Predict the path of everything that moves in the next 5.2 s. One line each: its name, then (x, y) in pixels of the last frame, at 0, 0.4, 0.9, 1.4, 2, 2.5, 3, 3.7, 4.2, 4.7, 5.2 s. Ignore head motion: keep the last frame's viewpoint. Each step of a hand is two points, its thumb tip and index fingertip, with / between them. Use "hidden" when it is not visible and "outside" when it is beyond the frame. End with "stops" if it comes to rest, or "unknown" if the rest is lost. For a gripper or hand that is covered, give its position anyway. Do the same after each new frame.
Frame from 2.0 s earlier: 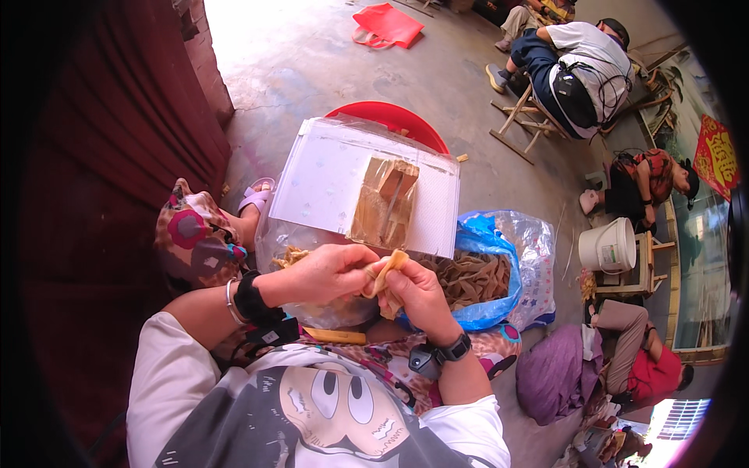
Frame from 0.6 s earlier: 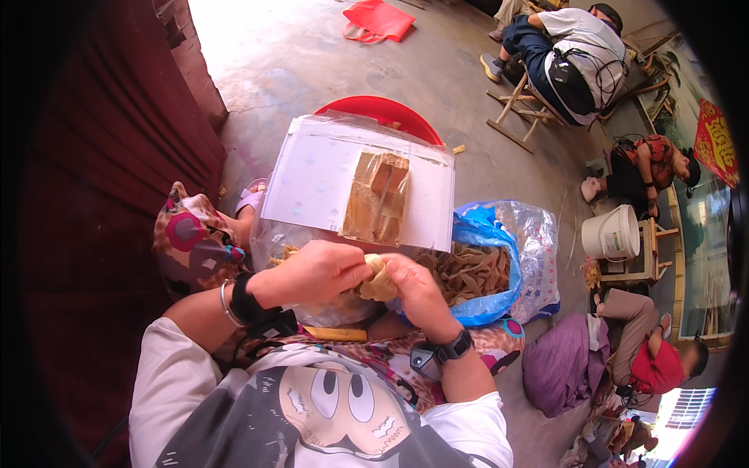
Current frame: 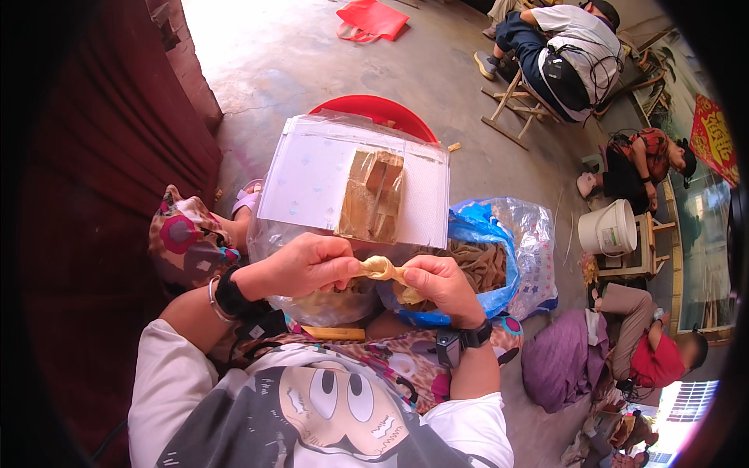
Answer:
long yellow tofu skin strip: (382, 270) (371, 280) (373, 283) (389, 220) (380, 258) (369, 269) (445, 208) (454, 243) (433, 252) (441, 251) (422, 260)
clear plastic bag of tofu knots: (318, 284) (318, 284) (318, 284) (318, 284) (318, 284) (318, 284) (323, 274) (355, 299) (333, 293) (326, 283) (327, 291)
left hand: (357, 265)/(344, 280) (359, 258)/(359, 267) (353, 278)/(349, 278) (348, 225)/(360, 214) (316, 239)/(324, 231) (327, 255)/(336, 248) (329, 306)/(321, 288) (421, 364)/(429, 366) (357, 347)/(345, 339) (400, 292)/(404, 287) (349, 339)/(343, 334)
right hand: (407, 273)/(399, 277) (393, 279)/(388, 285) (391, 285)/(386, 289) (401, 235)/(404, 218) (387, 257)/(379, 267) (391, 299)/(386, 292) (452, 251)/(440, 248) (457, 262)/(446, 259) (437, 268)/(425, 266) (441, 268)/(430, 265) (429, 280)/(416, 281)

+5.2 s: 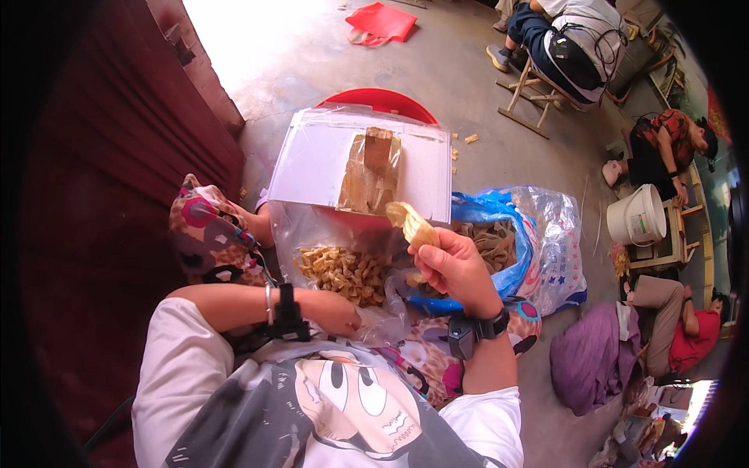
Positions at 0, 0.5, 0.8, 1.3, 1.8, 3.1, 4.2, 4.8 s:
long yellow tofu skin strip: (417, 228) (378, 251) (363, 244) (360, 237) (372, 243) (397, 235) (375, 238) (385, 237)
left hand: (359, 322)/(355, 317) (356, 240)/(371, 225) (334, 227)/(346, 224) (339, 219)/(346, 217) (347, 231)/(355, 222) (367, 230)/(372, 229) (368, 238)/(366, 226) (368, 232)/(359, 242)
right hand: (424, 248)/(413, 251) (404, 259)/(391, 264) (384, 253)/(372, 251) (375, 258)/(378, 240) (387, 260)/(379, 266) (397, 236)/(383, 230) (375, 253)/(368, 243) (404, 239)/(396, 242)

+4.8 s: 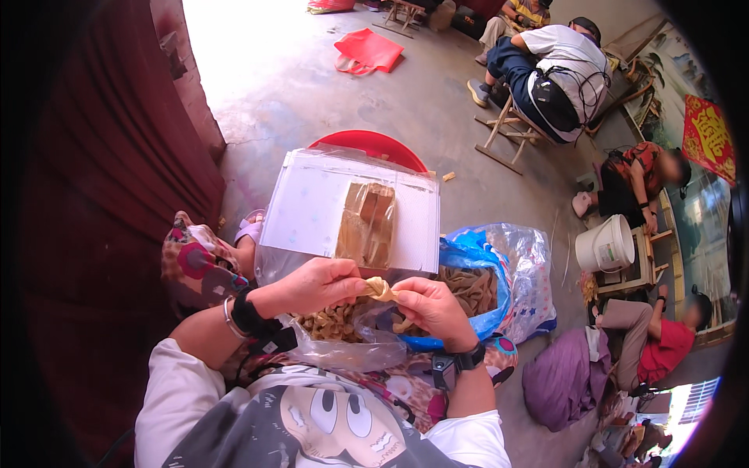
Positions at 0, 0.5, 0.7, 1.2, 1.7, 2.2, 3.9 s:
long yellow tofu skin strip: (379, 289) (363, 307) (362, 308) (373, 277) (389, 250) (374, 267) (371, 285)
left hand: (364, 286)/(353, 293) (369, 289)/(367, 295) (368, 293)/(363, 298) (345, 272)/(343, 265) (331, 247)/(340, 238) (334, 255)/(343, 245) (363, 289)/(360, 281)
right hand: (397, 292)/(388, 292) (384, 293)/(382, 300) (377, 294)/(375, 301) (395, 282)/(396, 275) (400, 255)/(401, 250) (393, 292)/(389, 293) (374, 291)/(372, 281)

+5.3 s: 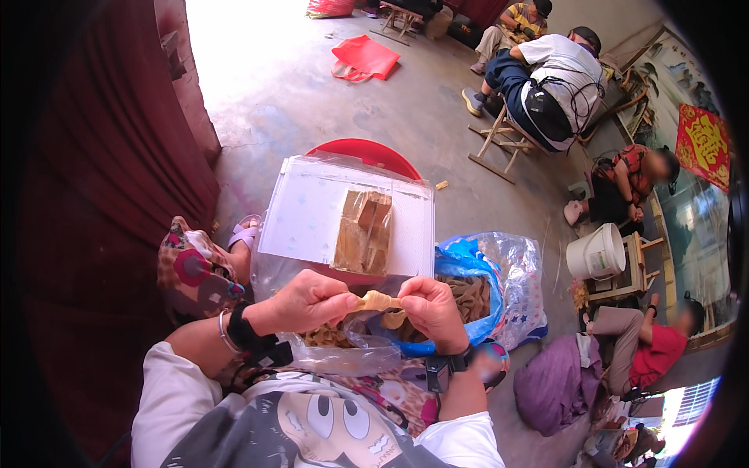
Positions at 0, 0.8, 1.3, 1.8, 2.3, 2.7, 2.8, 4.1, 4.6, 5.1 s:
long yellow tofu skin strip: (379, 302) (371, 304) (376, 244) (368, 271) (390, 271) (391, 300) (395, 302) (368, 305) (381, 295) (366, 314)
left hand: (353, 298)/(345, 315) (357, 299)/(352, 299) (346, 256)/(355, 242) (343, 292)/(361, 277) (345, 277)/(356, 270) (366, 287)/(375, 281) (371, 298)/(381, 290) (358, 299)/(359, 288) (360, 299)/(352, 305) (365, 301)/(362, 305)
right hand: (402, 299)/(398, 295) (387, 304)/(384, 298) (390, 258)/(394, 253) (362, 288)/(355, 285) (427, 298)/(412, 290) (386, 310)/(385, 289) (386, 309)/(379, 294) (378, 307)/(361, 303) (403, 292)/(395, 291) (376, 308)/(373, 305)

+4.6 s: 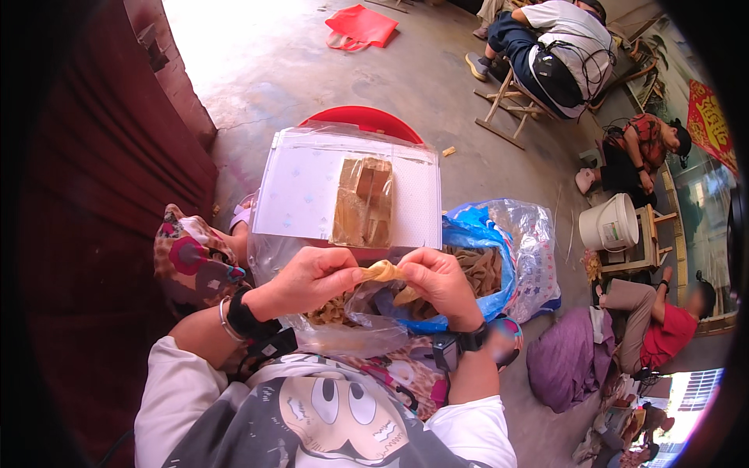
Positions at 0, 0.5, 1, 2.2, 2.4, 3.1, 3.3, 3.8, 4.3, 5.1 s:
long yellow tofu skin strip: (382, 271) (366, 293) (370, 255) (371, 283) (371, 281) (357, 254) (362, 266) (408, 240) (389, 277) (380, 288)
left hand: (359, 277)/(351, 283) (364, 279)/(362, 283) (343, 261)/(343, 252) (352, 292)/(366, 275) (348, 279)/(358, 260) (326, 249)/(341, 233) (329, 252)/(337, 238) (351, 271)/(353, 261) (369, 289)/(380, 274) (363, 291)/(372, 277)
right hand: (406, 267)/(398, 266) (377, 286)/(374, 283) (392, 260)/(393, 253) (364, 297)/(359, 265) (365, 302)/(361, 257) (381, 283)/(378, 260) (382, 298)/(374, 277) (430, 268)/(414, 241) (389, 278)/(375, 274) (388, 268)/(382, 260)

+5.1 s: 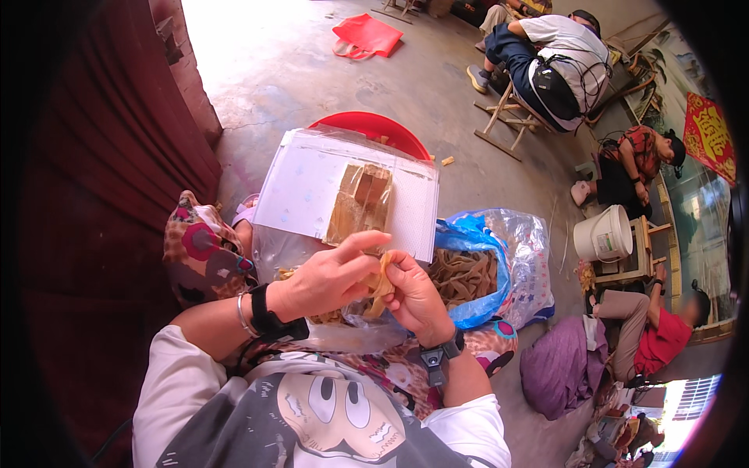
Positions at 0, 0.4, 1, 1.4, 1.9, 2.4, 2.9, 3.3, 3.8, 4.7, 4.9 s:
long yellow tofu skin strip: (382, 283) (372, 276) (375, 281) (377, 278) (385, 282) (367, 295) (370, 284) (372, 222) (373, 229) (381, 254) (398, 248)
left hand: (366, 285)/(375, 272) (364, 277)/(369, 265) (358, 272)/(361, 262) (366, 274)/(358, 275) (362, 281)/(355, 293) (368, 275)/(364, 285) (353, 280)/(341, 279) (339, 226)/(344, 217) (339, 228)/(350, 217) (336, 237)/(338, 228) (358, 280)/(354, 278)
right hand: (389, 265)/(384, 258) (369, 278)/(369, 264) (381, 284)/(363, 273) (389, 274)/(372, 262) (411, 274)/(405, 270) (386, 284)/(380, 279) (389, 273)/(384, 266) (396, 241)/(398, 235) (393, 238)/(394, 238) (413, 291)/(397, 281) (403, 278)/(391, 256)

